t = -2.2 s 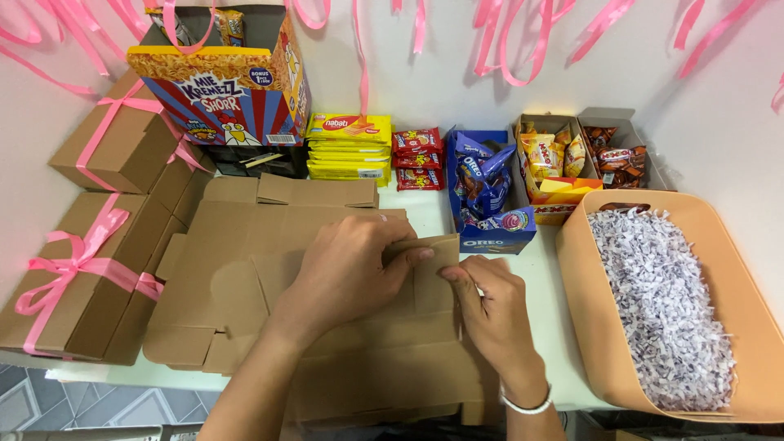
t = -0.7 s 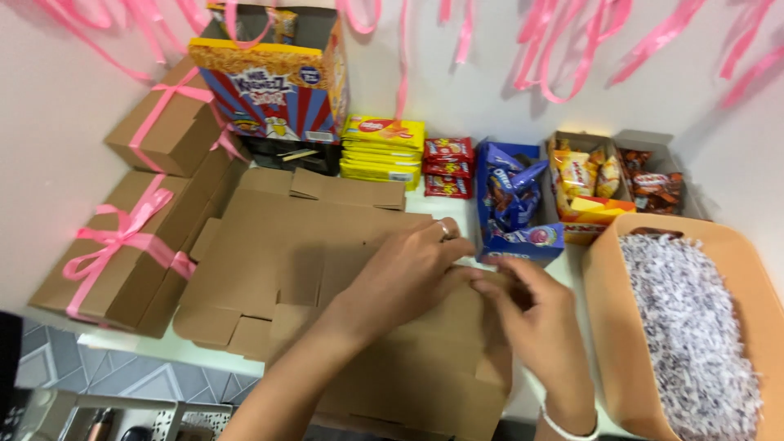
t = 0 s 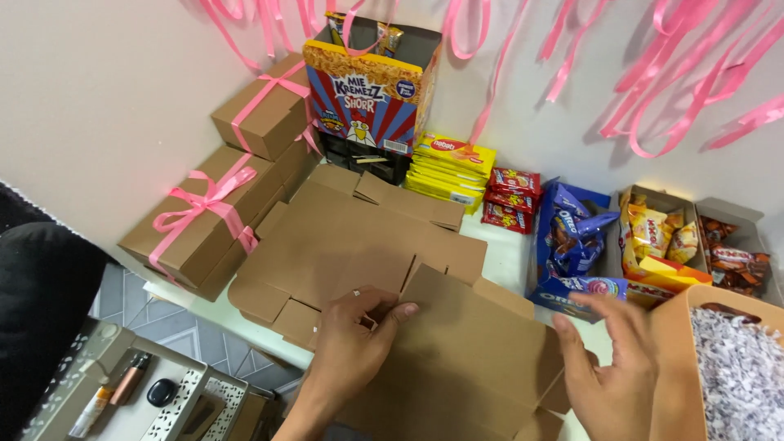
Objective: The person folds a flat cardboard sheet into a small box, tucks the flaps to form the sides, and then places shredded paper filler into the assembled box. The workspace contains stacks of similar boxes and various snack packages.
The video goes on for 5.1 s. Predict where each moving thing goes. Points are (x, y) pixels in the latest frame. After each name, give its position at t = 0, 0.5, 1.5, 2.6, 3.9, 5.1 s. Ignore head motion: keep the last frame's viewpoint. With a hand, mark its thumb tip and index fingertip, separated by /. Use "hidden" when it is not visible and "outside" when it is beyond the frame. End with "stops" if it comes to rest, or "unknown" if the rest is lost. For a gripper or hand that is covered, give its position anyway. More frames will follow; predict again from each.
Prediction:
brown cardboard mailer box: (453, 361) (459, 398) (425, 374) (401, 363) (408, 344) (400, 315)
left hand: (411, 308)/(406, 312) (436, 337)/(431, 329) (372, 289)/(328, 316) (379, 275)/(358, 278) (373, 323)/(353, 306) (303, 403)/(305, 326)
right hand: (563, 317)/(572, 301) (375, 287)/(433, 296) (500, 235)/(504, 287) (432, 264)/(458, 309) (486, 231)/(510, 265) (533, 261)/(496, 238)

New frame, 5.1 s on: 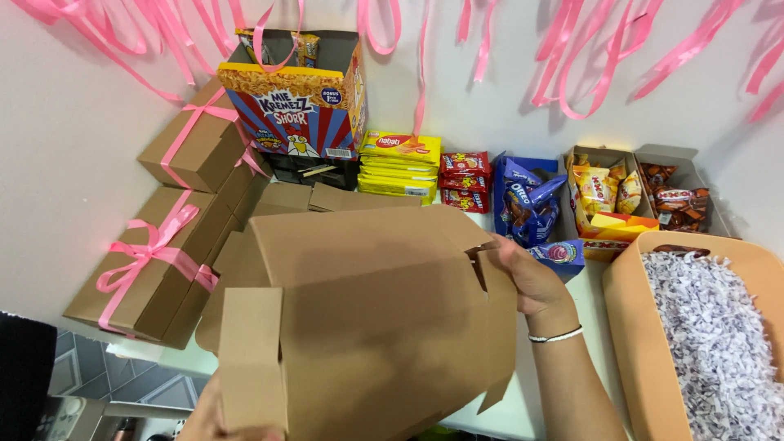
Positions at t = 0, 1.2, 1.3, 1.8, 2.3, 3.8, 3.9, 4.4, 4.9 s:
brown cardboard mailer box: (374, 321) (384, 320) (383, 321) (377, 336) (376, 340) (377, 348) (377, 350) (371, 346) (372, 345)
left hand: (293, 429)/(283, 351) (304, 278)/(265, 222) (311, 275)/(275, 212) (328, 320)/(334, 277) (362, 306)/(350, 268) (387, 315)/(380, 276) (386, 317)/(380, 276) (376, 311)/(371, 269) (379, 316)/(364, 271)
right hand: (490, 242)/(455, 225) (448, 259)/(453, 243) (447, 261)/(450, 249) (481, 309)/(435, 273) (395, 292)/(408, 270) (400, 303)/(394, 274) (401, 302)/(400, 273) stops

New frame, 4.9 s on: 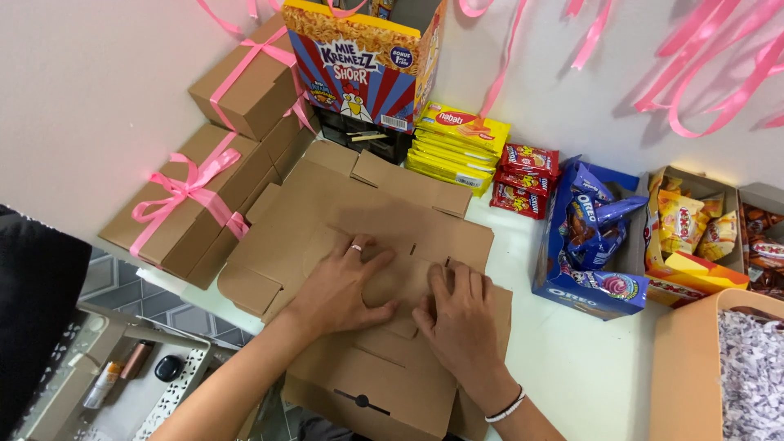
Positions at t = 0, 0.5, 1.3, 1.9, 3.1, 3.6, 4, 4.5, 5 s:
brown cardboard mailer box: (386, 334) (386, 334) (391, 338) (402, 321) (392, 332) (390, 333) stops
left hand: (399, 306)/(393, 255) (397, 306)/(388, 249) (403, 306)/(389, 255) (406, 336)/(396, 306) (388, 337)/(375, 301) (379, 334)/(376, 299) (383, 332)/(378, 301) (378, 339)/(376, 306) (363, 342)/(363, 299)
right hand: (428, 301)/(434, 269) (424, 297)/(437, 270) (395, 356)/(438, 277) (465, 264)/(457, 255) (406, 348)/(414, 320) (391, 346)/(394, 315) (410, 349)/(403, 336) (419, 356)/(414, 327) (424, 362)/(417, 339)

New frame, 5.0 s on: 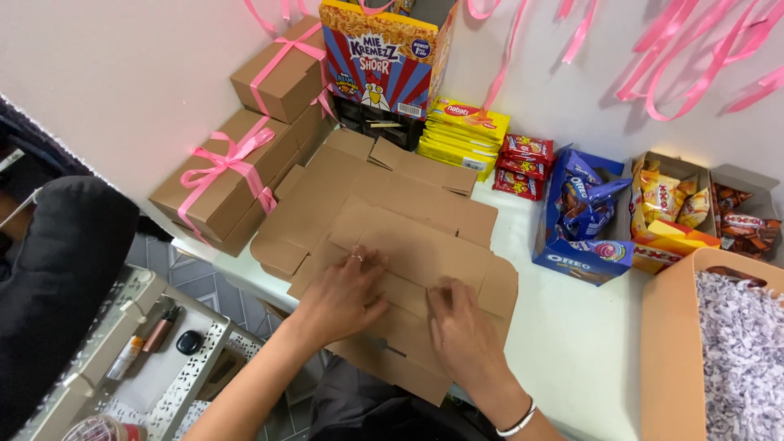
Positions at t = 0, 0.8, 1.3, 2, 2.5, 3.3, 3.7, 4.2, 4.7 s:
brown cardboard mailer box: (407, 294) (404, 296) (406, 295) (410, 294) (424, 283) (426, 278) (435, 276) stops
left hand: (384, 298)/(383, 261) (388, 286)/(381, 266) (386, 283)/(385, 264) (403, 265)/(395, 196) (411, 209)/(377, 181) (354, 232)/(325, 223) (337, 266)/(352, 256) (367, 304)/(372, 288) (368, 300)/(370, 300)
right hand: (439, 315)/(432, 294) (442, 311)/(444, 315) (462, 322)/(449, 310) (506, 336)/(536, 319) (503, 326)/(522, 299) (517, 302)/(526, 271) (535, 294)/(537, 265) (516, 321)/(514, 313) (505, 317)/(504, 309)

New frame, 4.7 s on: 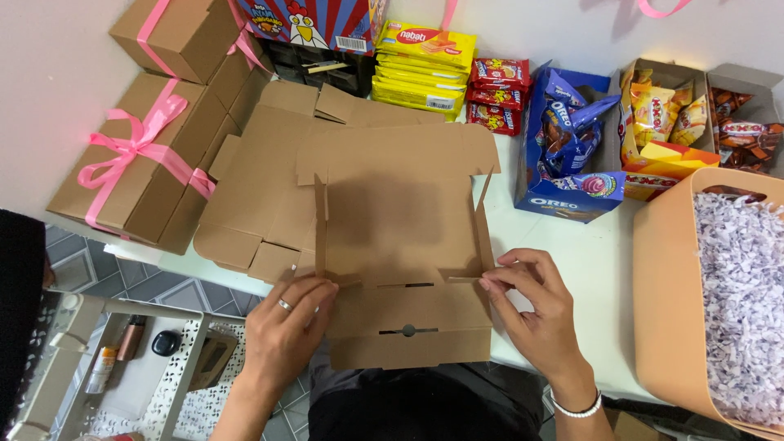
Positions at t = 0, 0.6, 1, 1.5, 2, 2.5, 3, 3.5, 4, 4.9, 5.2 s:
brown cardboard mailer box: (402, 245) (402, 247) (402, 249) (398, 223) (404, 215) (437, 226) (452, 236) (445, 239) (455, 247) (442, 246) (438, 247)
left hand: (331, 290)/(332, 289) (313, 337)/(333, 291) (321, 321)/(332, 292) (332, 294)/(328, 295) (336, 278)/(315, 229) (413, 318)/(399, 287) (459, 341)/(425, 288) (411, 332)/(383, 264) (342, 250)/(371, 215) (278, 276)/(291, 267) (290, 268)/(293, 266)
right hand: (486, 284)/(483, 276) (487, 284)/(484, 279) (486, 286)/(483, 280) (511, 281)/(489, 280) (496, 265)/(489, 243) (471, 259)/(476, 232) (469, 261)/(474, 238) (558, 241)/(575, 177) (580, 221)/(555, 203) (536, 227)/(525, 217) (535, 227)/(522, 216)

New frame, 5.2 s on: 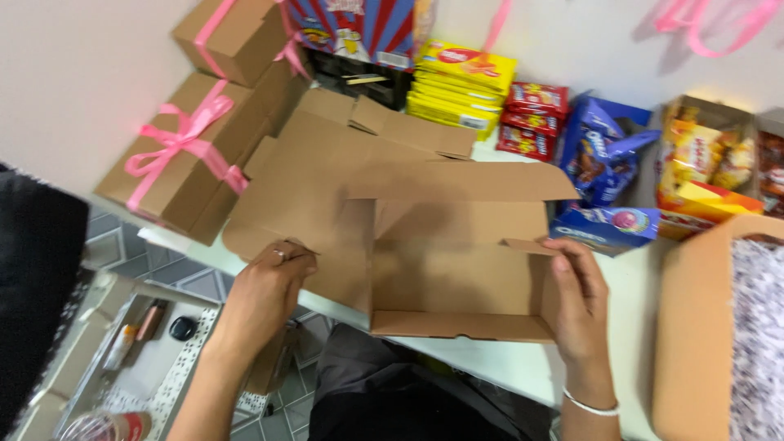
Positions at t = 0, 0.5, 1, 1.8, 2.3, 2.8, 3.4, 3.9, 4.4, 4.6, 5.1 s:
brown cardboard mailer box: (459, 263) (476, 261) (453, 248) (448, 264) (449, 248) (454, 249) (517, 255) (595, 258) (602, 257) (604, 256) (597, 251)
left hand: (311, 268)/(314, 266) (509, 231)/(514, 218) outside (347, 232)/(356, 213) (360, 221)/(371, 222) (399, 224)/(338, 177) (422, 202)/(399, 242) (525, 190)/(498, 226) (558, 201)/(554, 160) (590, 180)/(587, 146) (570, 188)/(561, 141)
right hand: (561, 254)/(549, 241) (550, 251)/(539, 239) (544, 249)/(542, 238) (560, 261)/(541, 247) (554, 253)/(536, 243) (529, 258)/(574, 214) (638, 270)/(603, 265) (622, 329)/(695, 280) (589, 339)/(567, 323) (593, 336)/(571, 319) (774, 393)/outside

